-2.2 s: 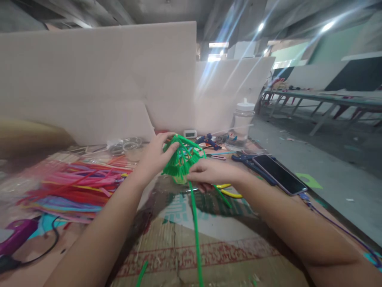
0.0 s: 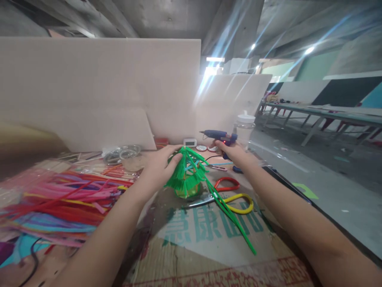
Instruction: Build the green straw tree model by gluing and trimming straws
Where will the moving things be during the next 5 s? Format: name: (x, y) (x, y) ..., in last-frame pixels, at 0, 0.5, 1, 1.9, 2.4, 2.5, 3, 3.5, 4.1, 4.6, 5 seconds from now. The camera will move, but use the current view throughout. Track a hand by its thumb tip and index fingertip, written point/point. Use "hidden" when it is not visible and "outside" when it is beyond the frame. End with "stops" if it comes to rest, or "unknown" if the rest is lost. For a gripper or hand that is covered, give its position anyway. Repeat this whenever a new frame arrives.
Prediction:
blue hot glue gun: (220, 138) (243, 153) (234, 160) (227, 158) (226, 159) (226, 159) (227, 160) (226, 162) (226, 159) (227, 162) hidden
right hand: (214, 142)/(213, 148) (216, 158)/(219, 165) (212, 163)/(218, 170) (210, 163)/(209, 158) (210, 164)/(209, 157) (209, 164)/(209, 156) (211, 164)/(212, 161) (210, 170)/(211, 166) (211, 165)/(212, 160) (212, 168)/(214, 170) (212, 176)/(215, 173)

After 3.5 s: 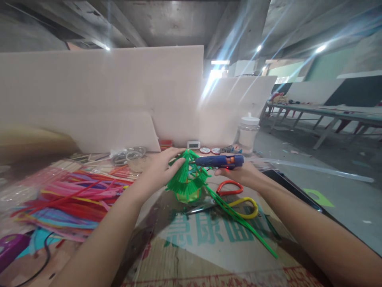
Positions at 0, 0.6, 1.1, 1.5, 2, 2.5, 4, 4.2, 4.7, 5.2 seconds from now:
right hand: (212, 172)/(213, 168) (213, 167)/(214, 162) (214, 170)/(216, 173) (214, 178)/(217, 175) (213, 182)/(219, 176) (214, 182)/(224, 176) (214, 175)/(215, 173) (214, 173)/(216, 171) (214, 168)/(217, 168) (215, 162)/(222, 163)

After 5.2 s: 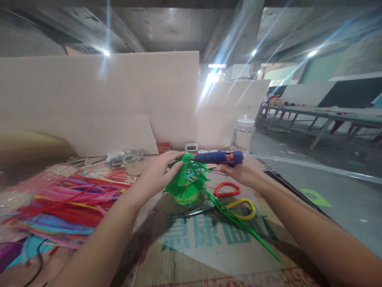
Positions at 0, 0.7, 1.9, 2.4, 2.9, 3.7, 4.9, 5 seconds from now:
blue hot glue gun: (221, 159) (219, 170) (216, 174) (216, 172) (230, 148) (201, 153) (203, 156) (203, 156)
long green straw: (243, 224) (243, 224) (243, 224) (243, 224) (243, 224) (243, 224) (232, 187) (230, 188)
right hand: (211, 165)/(219, 165) (212, 183)/(216, 179) (210, 187)/(206, 175) (210, 185)/(213, 178) (221, 156)/(220, 161) (200, 158)/(202, 156) (220, 157)/(223, 162) (218, 158)/(221, 164)

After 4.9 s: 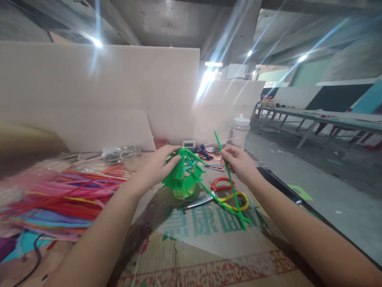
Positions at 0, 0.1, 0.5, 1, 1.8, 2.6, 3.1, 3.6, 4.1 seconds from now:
long green straw: (230, 179) (228, 179) (214, 206) (208, 207) (207, 211) (204, 217) (204, 218) (197, 216) (194, 218)
right hand: (218, 152)/(220, 157) (217, 152)/(219, 159) (197, 166)/(200, 169) (195, 172)/(198, 178) (192, 175)/(197, 180) (189, 182)/(192, 181) (188, 183)/(189, 182) (187, 184)/(189, 184) (184, 184)/(184, 189)

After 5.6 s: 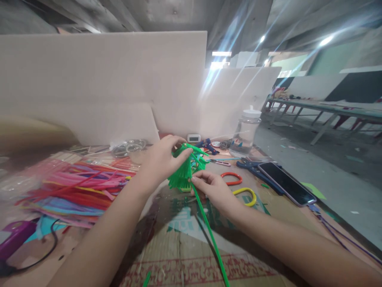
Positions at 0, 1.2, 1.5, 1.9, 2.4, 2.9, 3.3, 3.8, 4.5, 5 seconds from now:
long green straw: (204, 214) (212, 218) (206, 214) (210, 214) (209, 210) (203, 209) stops
left hand: (190, 149)/(187, 144) (196, 153)/(192, 147) (189, 145)/(189, 146) (191, 151)/(187, 146) (189, 147)/(188, 146) (179, 140)/(178, 147) (172, 140)/(171, 146) (175, 138)/(171, 149) (178, 147)/(180, 150) (190, 171)/(195, 137)
right hand: (188, 177)/(192, 181) (189, 175)/(195, 183) (193, 171)/(194, 181) (191, 174)/(193, 179) (192, 173)/(192, 178) (203, 165)/(207, 177) (224, 158)/(222, 158) (223, 164)/(217, 159) (223, 164)/(218, 161) (225, 156)/(223, 157)

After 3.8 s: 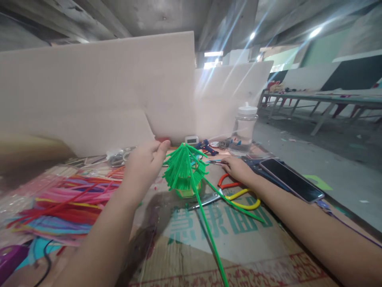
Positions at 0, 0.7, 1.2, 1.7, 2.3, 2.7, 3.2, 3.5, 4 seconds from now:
left hand: (168, 143)/(166, 155) (173, 152)/(175, 155) (187, 177)/(190, 140) (188, 175)/(190, 139) (189, 174)/(190, 138) (189, 173)/(191, 138) (190, 172)/(192, 138) (191, 174)/(186, 137) (188, 168)/(187, 143)
right hand: (223, 165)/(217, 160) (223, 164)/(218, 162) (224, 156)/(223, 157) (198, 169)/(200, 179) (190, 172)/(193, 178) (190, 173)/(193, 174) (190, 172)/(192, 178) (189, 174)/(194, 185) (188, 175)/(190, 181)

